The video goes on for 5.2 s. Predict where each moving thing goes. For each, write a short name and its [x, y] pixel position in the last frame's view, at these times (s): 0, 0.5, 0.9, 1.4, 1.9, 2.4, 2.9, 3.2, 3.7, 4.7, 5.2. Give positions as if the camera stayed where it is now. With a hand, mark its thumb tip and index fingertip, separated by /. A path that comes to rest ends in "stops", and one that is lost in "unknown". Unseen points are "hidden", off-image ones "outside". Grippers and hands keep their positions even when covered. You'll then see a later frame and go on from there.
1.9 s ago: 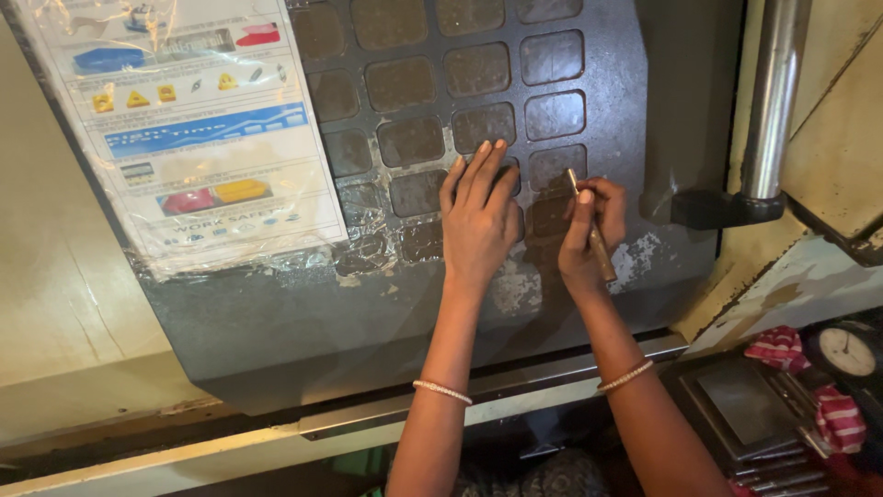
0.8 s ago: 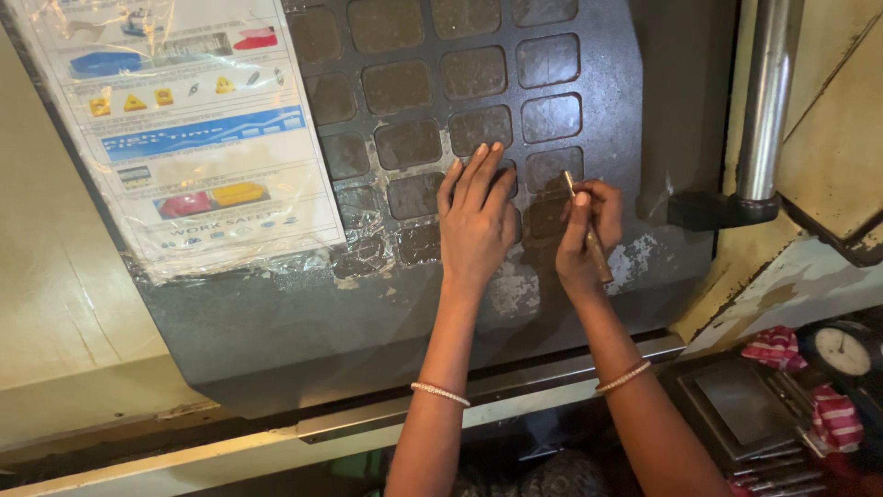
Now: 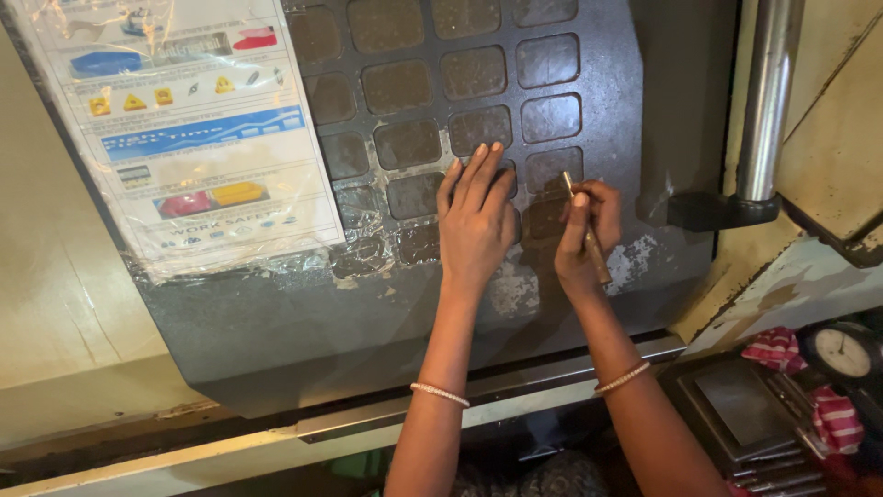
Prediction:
steel pin: [588, 231] [588, 230] [587, 230] [587, 231] [587, 231] [587, 231] [589, 236] [600, 232] [608, 230] [603, 228] [613, 217]
right hand: [581, 197]/[578, 189] [580, 197]/[577, 189] [581, 198]/[578, 189] [581, 198]/[577, 190] [580, 199]/[577, 190] [580, 201]/[578, 197] [583, 204]/[578, 206] [599, 201]/[592, 196] [610, 196]/[604, 191] [601, 197]/[597, 190] [615, 188]/[625, 180]

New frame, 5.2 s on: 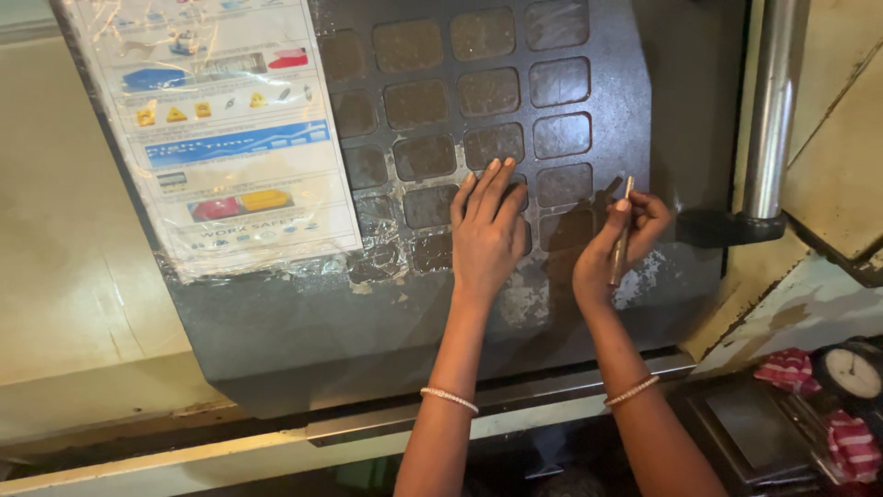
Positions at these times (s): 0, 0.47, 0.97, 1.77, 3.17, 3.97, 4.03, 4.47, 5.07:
steel pin: [622, 232] [661, 229] [793, 238] [790, 249] [787, 250] [782, 252] [784, 250] [790, 257] [793, 257]
left hand: [514, 216]/[520, 188] [513, 215]/[519, 181] [517, 215]/[525, 180] [533, 231]/[556, 184] [567, 228]/[562, 174] stops
right hand: [624, 204]/[634, 197] [664, 199]/[667, 185] [805, 176]/[788, 171] [807, 189]/[782, 177] [801, 192]/[781, 180] [802, 192]/[780, 185] [802, 192]/[781, 183] [808, 190]/[783, 180] [809, 193]/[782, 185]

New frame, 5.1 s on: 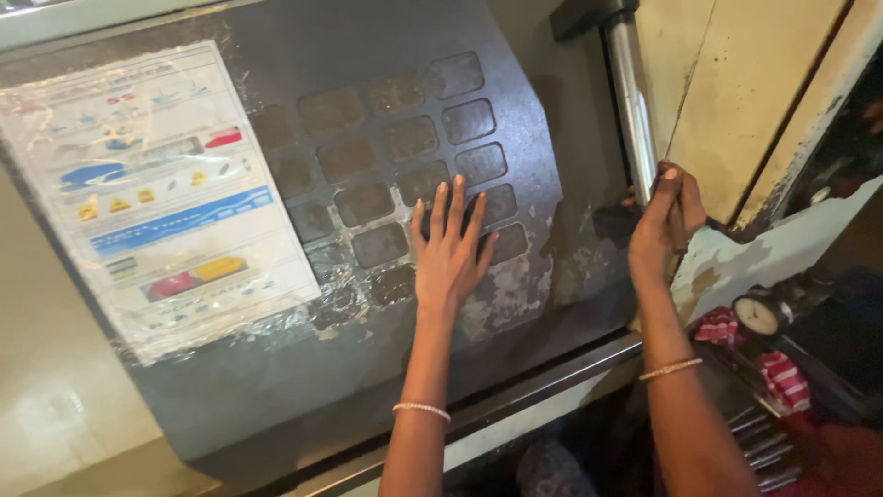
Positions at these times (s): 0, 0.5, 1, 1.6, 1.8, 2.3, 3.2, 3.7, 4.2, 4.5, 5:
gray sliding machine door with window grid and handle: [364, 204] [305, 204] [221, 205] [152, 243] [161, 263] [163, 264] [172, 264] [174, 265] [169, 266] [171, 260] [167, 258]
steel pin: [677, 224] [704, 225] outside [630, 184] [554, 187] hidden hidden hidden [555, 165] stops
steel pin: hidden hidden hidden [536, 168] [536, 168] [536, 168] [536, 168] [548, 168] [559, 167] stops
left hand: [493, 234]/[480, 194] [526, 148]/[507, 126] [585, 3]/outside [529, 32]/outside [544, 36]/outside [558, 24]/outside [563, 26]/outside [563, 26]/outside [568, 17]/outside [572, 8]/outside [571, 14]/outside
right hand: [673, 171]/[655, 167] [639, 191]/[614, 182] [634, 209]/[602, 193] [535, 192]/[525, 204] [486, 201]/[481, 214] [514, 164]/[489, 183] [487, 177]/[475, 190] [469, 193]/[461, 211] [487, 193]/[488, 190] stops

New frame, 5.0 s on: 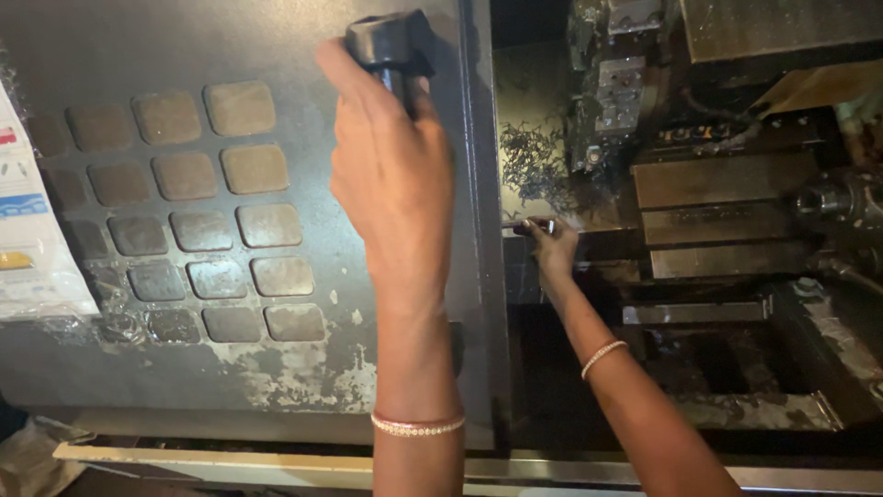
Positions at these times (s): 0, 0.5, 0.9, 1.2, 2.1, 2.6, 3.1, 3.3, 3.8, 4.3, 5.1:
gray sliding machine door with window grid and handle: [138, 235] [140, 237] [139, 235] [141, 220] [153, 230] [176, 241] [227, 221] [259, 214] [307, 225] [318, 234] [317, 237]
steel pin: [517, 229] [516, 228] [492, 244] [492, 244] [492, 244] hidden hidden hidden hidden hidden hidden
steel pin: [550, 229] [549, 232] [542, 289] [613, 375] hidden hidden hidden outside outside outside outside
left hand: [415, 82]/[341, 54] [411, 86]/[345, 49] [399, 98]/[322, 58] [372, 121]/[322, 102] [367, 281]/[367, 293] [440, 292]/[434, 291] [505, 262]/[511, 253] [556, 262]/[560, 249] [631, 270]/[631, 257] [638, 295]/[638, 278] [647, 298]/[648, 243]
right hand: [526, 224]/[531, 220] [527, 223]/[532, 221] [523, 241]/[531, 238] [584, 287]/[590, 278] outside unknown

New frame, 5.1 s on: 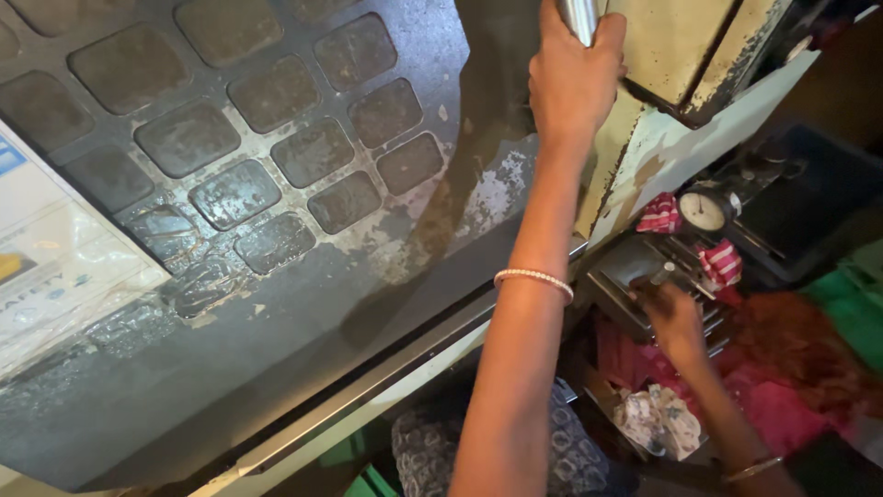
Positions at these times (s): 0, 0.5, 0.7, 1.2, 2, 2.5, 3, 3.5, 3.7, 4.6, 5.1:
steel pin: [661, 279] [671, 261] [673, 256] [674, 250] [682, 266] [676, 254] [658, 286] [555, 409] [533, 409] [612, 356] [617, 373]
notched metal gauge plate: hidden hidden hidden hidden hidden hidden hidden hidden [526, 432] [583, 372] [587, 378]
left hand: [613, 21]/outside [609, 19]/[573, 16] [608, 19]/[573, 17] [608, 19]/[576, 19] [611, 21]/[576, 22] [608, 18]/[568, 21] [592, 145]/[544, 107] [537, 393]/[550, 382] [513, 404]/[528, 392] [566, 373]/[592, 377] [567, 371]/[599, 380]
right hand: [642, 298]/[644, 292] [653, 285]/[649, 272] [655, 277]/[652, 266] [656, 268]/[652, 256] [669, 280]/[667, 278] [677, 261]/[692, 245] [665, 300]/[669, 271] [554, 420]/[559, 398] [538, 426]/[543, 414] [628, 373]/[619, 356] [631, 384]/[633, 382]

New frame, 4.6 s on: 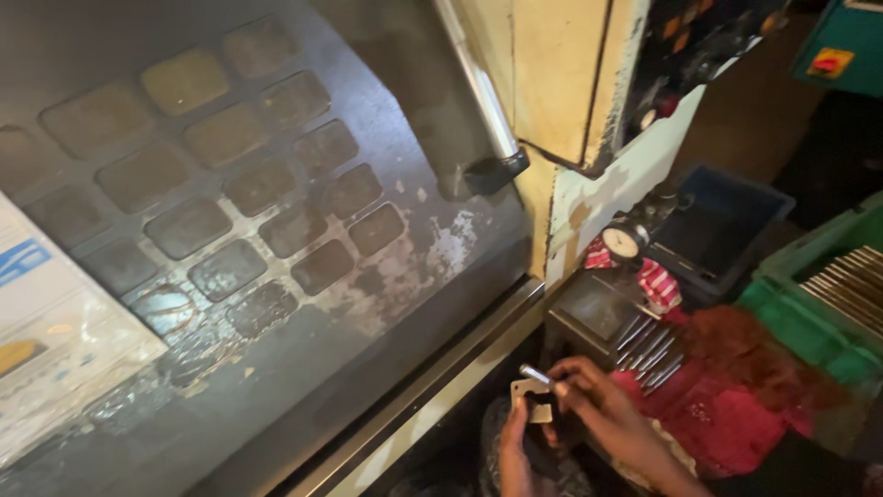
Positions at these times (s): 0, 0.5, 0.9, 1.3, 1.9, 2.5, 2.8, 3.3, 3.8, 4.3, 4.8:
steel pin: [545, 380] [550, 394] [589, 377] [722, 326] [557, 353] [557, 337] [554, 346] [560, 358] [569, 379] [621, 399] [555, 394]
notched metal gauge plate: [531, 400] [539, 406] [536, 396] [558, 385] [552, 373] [542, 353] [542, 355] [539, 363] [555, 380] [549, 382] [510, 381]
left hand: [517, 404]/[540, 404] [521, 402]/[550, 406] [520, 397]/[540, 412] [539, 371]/[558, 387] [542, 370]/[563, 376] [530, 353]/[554, 360] [531, 361]/[552, 353] [524, 363]/[549, 362] [537, 382]/[560, 378] [538, 382]/[552, 382] [504, 385]/[497, 355]
right hand: [559, 391]/[552, 378] [562, 401]/[564, 399] [607, 387]/[593, 390] [707, 366]/[703, 362] [582, 361]/[574, 347] [586, 363]/[577, 333] [586, 367]/[579, 339] [592, 377]/[582, 353] [590, 372]/[579, 369] [580, 410]/[585, 389] [541, 413]/[542, 416]

